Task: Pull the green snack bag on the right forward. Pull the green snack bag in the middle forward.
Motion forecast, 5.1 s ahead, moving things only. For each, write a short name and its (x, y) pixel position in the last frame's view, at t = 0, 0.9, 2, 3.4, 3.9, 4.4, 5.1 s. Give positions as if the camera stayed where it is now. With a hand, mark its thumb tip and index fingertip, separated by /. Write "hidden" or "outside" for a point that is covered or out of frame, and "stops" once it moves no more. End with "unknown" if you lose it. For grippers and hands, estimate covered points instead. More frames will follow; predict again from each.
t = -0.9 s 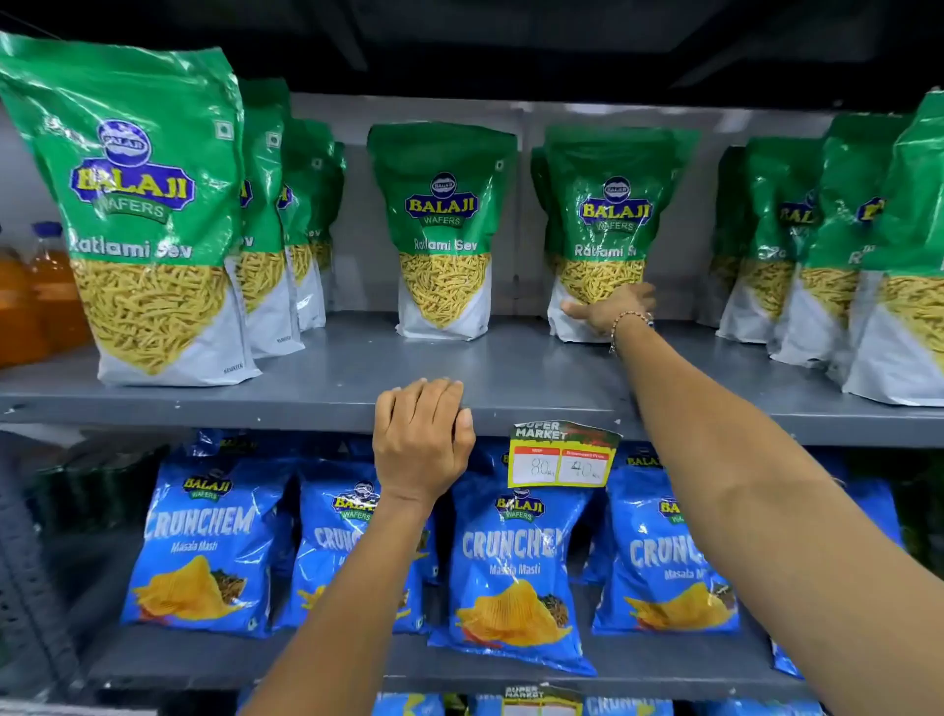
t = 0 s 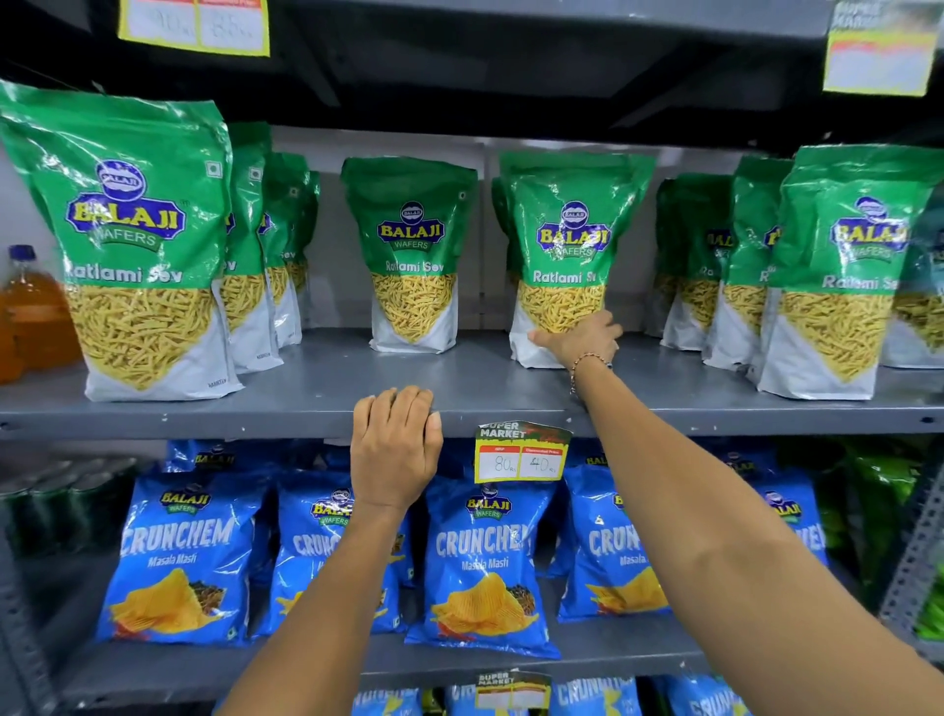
green Ratlami Sev snack bag: (568, 257) (590, 257) (603, 257) (588, 260) stops
green Ratlami Sev snack bag: (411, 254) (411, 254) (411, 254) (411, 254) (411, 254) (412, 251) (392, 253)
left hand: (427, 405)/(419, 393) (428, 410)/(416, 398) (430, 412)/(417, 404) (413, 411)/(398, 400) (273, 411)/(261, 398) stops
right hand: (528, 333)/(595, 324) (550, 349)/(618, 340) (556, 361)/(634, 354) (637, 311)/(647, 322) (404, 326)/(429, 319) (380, 322)/(455, 302) (357, 337)/(439, 309)

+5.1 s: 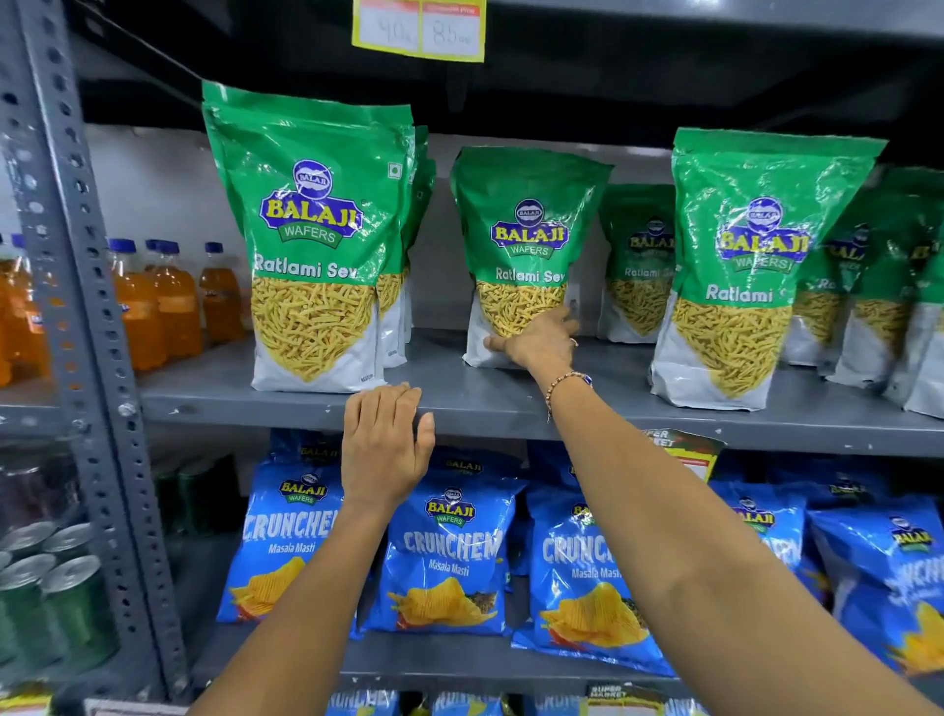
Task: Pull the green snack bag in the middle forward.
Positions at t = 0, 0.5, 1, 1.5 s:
right hand: (487, 338)/(563, 314) (488, 354)/(572, 327) (493, 366)/(583, 338) (490, 371)/(587, 341)

